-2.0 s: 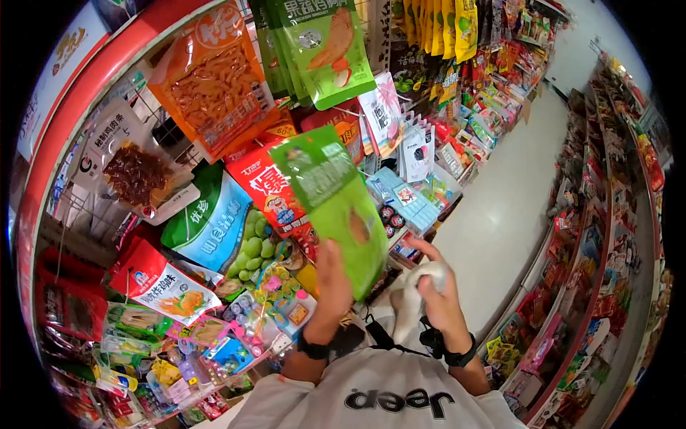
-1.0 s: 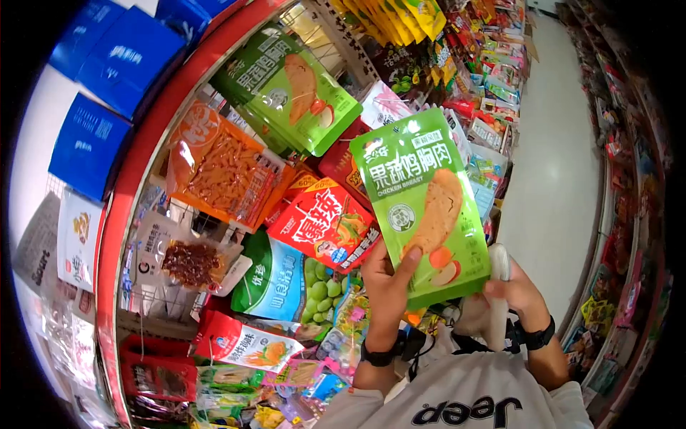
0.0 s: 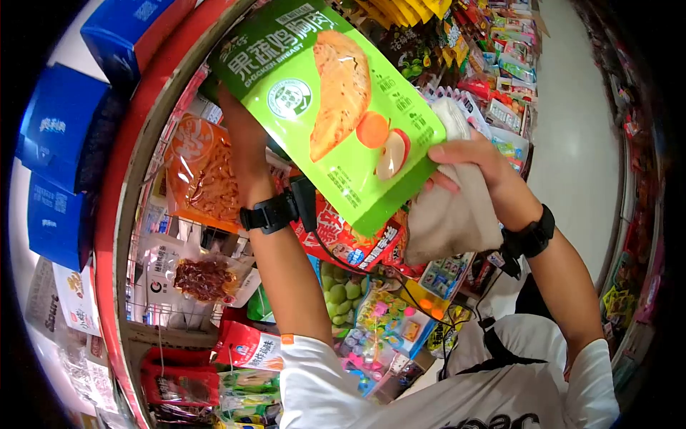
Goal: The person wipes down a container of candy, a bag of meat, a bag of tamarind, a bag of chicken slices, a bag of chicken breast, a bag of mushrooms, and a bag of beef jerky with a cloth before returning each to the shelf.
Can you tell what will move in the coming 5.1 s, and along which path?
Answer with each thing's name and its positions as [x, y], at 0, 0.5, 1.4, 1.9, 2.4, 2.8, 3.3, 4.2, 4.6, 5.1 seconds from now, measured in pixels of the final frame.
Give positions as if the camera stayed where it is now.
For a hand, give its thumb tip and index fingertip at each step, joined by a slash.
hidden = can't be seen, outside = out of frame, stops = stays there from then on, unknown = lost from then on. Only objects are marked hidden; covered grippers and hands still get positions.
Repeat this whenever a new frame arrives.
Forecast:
green chicken breast bag: [327, 107] [315, 108] [318, 108] [313, 105] [291, 86] [291, 90] [295, 96] stops
off-white wiping cloth: [452, 198] [434, 194] [430, 187] [419, 183] [490, 255] [536, 269] [512, 270] [467, 313] [483, 316] [506, 306]
left hand: [276, 69]/[258, 47] [273, 87]/[253, 74] [274, 86]/[255, 71] [229, 78]/[220, 58] [237, 57]/[206, 53] [236, 73]/[200, 74] [416, 194]/[384, 156] [401, 300]/[389, 289] [346, 258]/[333, 251] [361, 257]/[358, 251]
right hand: [438, 148]/[441, 168] [414, 142]/[401, 148] [409, 134]/[402, 151] [397, 128]/[390, 147] [493, 215]/[477, 208] [563, 218]/[549, 219] [541, 223]/[522, 228] [472, 330]/[472, 309] [494, 320]/[484, 282] [514, 310]/[506, 278]

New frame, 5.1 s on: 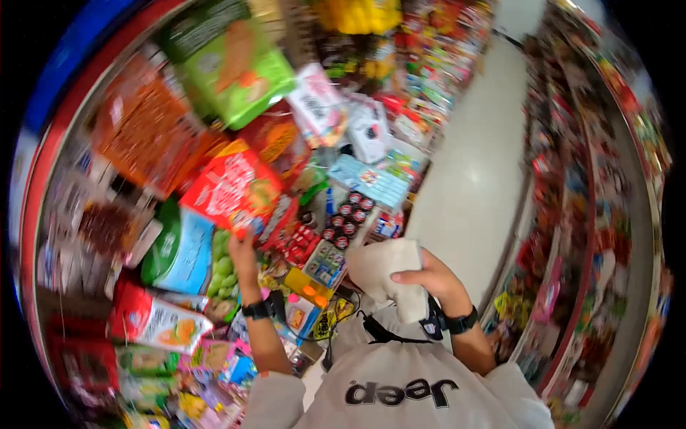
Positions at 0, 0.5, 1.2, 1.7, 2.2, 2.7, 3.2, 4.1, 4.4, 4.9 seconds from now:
off-white wiping cloth: [388, 273] [446, 257] [555, 247] [558, 208] [585, 196] [602, 187] [606, 184] [614, 136] [598, 127] [597, 123]
white snack pouch with red logo: hidden hidden hidden [606, 193] [606, 193] [606, 193] [609, 189] [588, 129] [584, 122] [582, 115]
left hand: [251, 228]/[249, 224] [363, 267]/[365, 264] [442, 117]/[423, 101] [413, 34]/[396, 27] unknown
right hand: [396, 275]/[387, 250] [451, 269]/[456, 268] [552, 251]/[554, 247] [559, 214]/[561, 216] unknown

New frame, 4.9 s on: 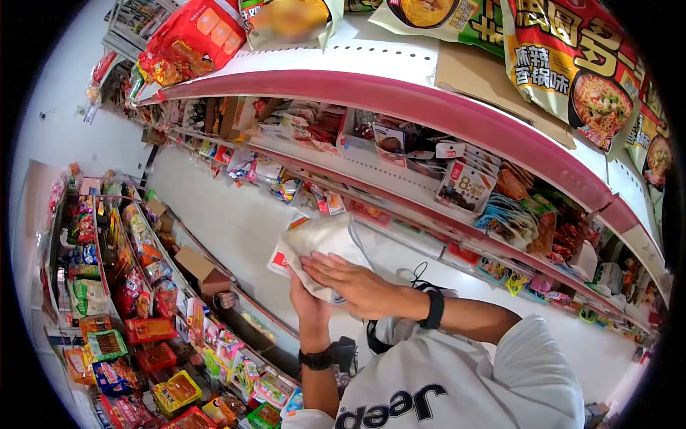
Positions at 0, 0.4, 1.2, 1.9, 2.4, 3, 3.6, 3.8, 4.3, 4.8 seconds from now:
off-white wiping cloth: [327, 250] [320, 255] [309, 273] [354, 291] [327, 247] [322, 265] [461, 289] [489, 244] [490, 230] [470, 209]
white snack pouch with red logo: [295, 255] [293, 247] [277, 256] [287, 273] [312, 262] [289, 252] [461, 227] [489, 185] [467, 188] [455, 185]
left hand: [290, 267]/[311, 248] [284, 268]/[306, 251] [267, 281]/[286, 264] [255, 292]/[264, 279] [312, 282]/[310, 258] [276, 279]/[292, 254] [464, 263]/[456, 214] [447, 241]/[431, 203] [379, 272]/[379, 263] [383, 266]/[390, 263]
right hand: [333, 293]/[312, 261] [344, 295]/[312, 272] [326, 314]/[296, 292] [362, 252]/[350, 258] [322, 282]/[314, 250] [331, 308]/[312, 285] [457, 251]/[459, 233] [493, 207]/[499, 197] [487, 201]/[499, 183] [465, 182]/[473, 156]

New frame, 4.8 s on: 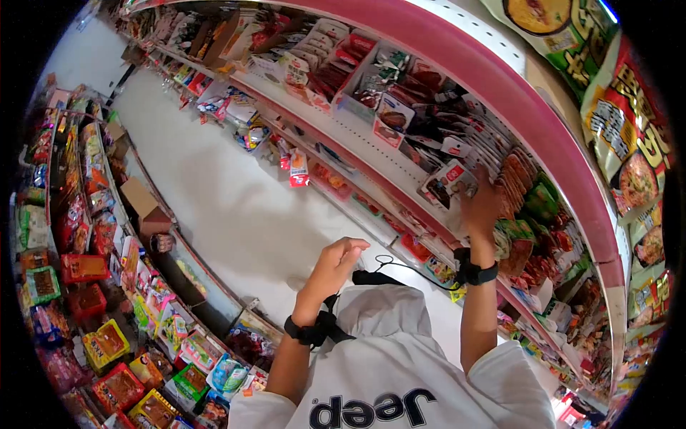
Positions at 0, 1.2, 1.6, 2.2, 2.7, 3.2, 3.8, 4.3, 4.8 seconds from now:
off-white wiping cloth: [459, 212] [155, 175] [144, 129] [150, 90] [179, 96] [186, 99] [188, 104] [195, 79] [138, 42]
white and orange mushroom pouch: hidden [242, 34] [242, 34] [242, 34] [242, 34] [244, 29] [247, 35] [179, 44] [134, 56]
left hand: [357, 248]/[364, 246] [150, 182]/[152, 172] [136, 134]/[136, 126] [148, 86]/[151, 86] [238, 48]/[235, 42] [238, 48]/[235, 40] [244, 49]/[243, 41] [179, 48]/[187, 42] [127, 70]/[141, 59]
right hand: [462, 185]/[478, 163] [155, 186]/[157, 164] [156, 127]/[149, 125] [148, 96]/[156, 89] [176, 99]/[182, 93] [183, 103]/[188, 95] [185, 108]/[191, 101] [188, 83]/[199, 78] [136, 57]/[132, 46]

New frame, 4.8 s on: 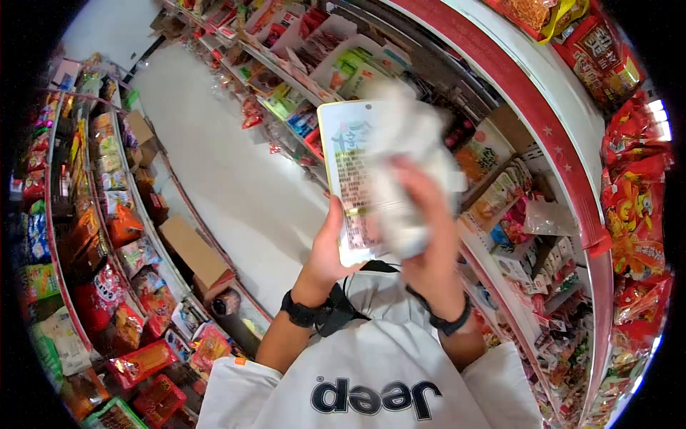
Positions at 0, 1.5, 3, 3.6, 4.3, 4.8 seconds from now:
off-white wiping cloth: [413, 172] [286, 184] [269, 186] [267, 201] [440, 257] [455, 232]
white and orange mushroom pouch: [359, 180] [229, 159] [212, 180] [212, 182] [355, 194] [480, 180]
left hand: [320, 204]/[364, 184] [214, 195]/[254, 172] [219, 209]/[242, 179] [206, 217]/[235, 186] [339, 196]/[361, 187] [371, 218]/[370, 205]
right hand: [406, 227]/[401, 184] [295, 248]/[258, 201] [264, 235]/[249, 182] [259, 255]/[232, 206] [441, 235]/[440, 221] [475, 211]/[485, 206]

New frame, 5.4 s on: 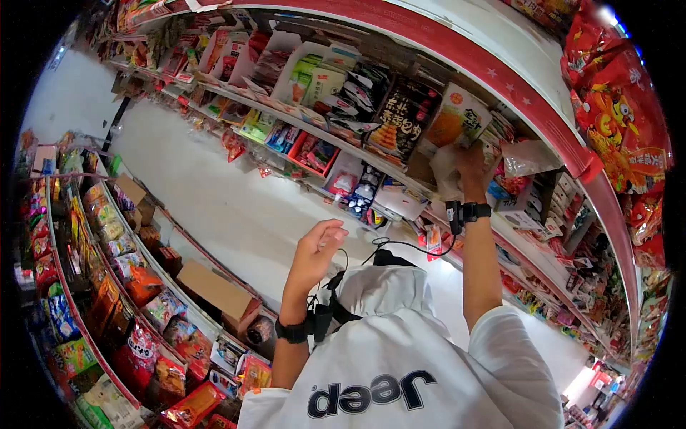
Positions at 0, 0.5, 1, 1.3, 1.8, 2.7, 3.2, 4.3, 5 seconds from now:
off-white wiping cloth: [447, 172] [427, 190] [248, 270] [231, 241] [214, 171] [183, 119] [156, 117] [176, 71] [156, 70]
red beef jerky pack: hidden hidden [180, 57] [180, 57] [180, 57] [180, 57] [180, 57] [180, 56] [154, 53]
left hand: [341, 234]/[341, 225] [294, 263]/[294, 246] [246, 274]/[246, 268] [222, 250]/[223, 246] [190, 178]/[190, 172] [172, 85]/[174, 82] [143, 106]/[146, 106] [170, 63]/[171, 61] [145, 54]/[148, 54]
right hand: [454, 144]/[467, 139] [433, 181]/[436, 168] [251, 266]/[250, 250] [242, 247]/[238, 230] [215, 179]/[220, 168] [185, 118]/[185, 113] [159, 108]/[158, 107] [178, 63]/[181, 63] [155, 64]/[164, 57]

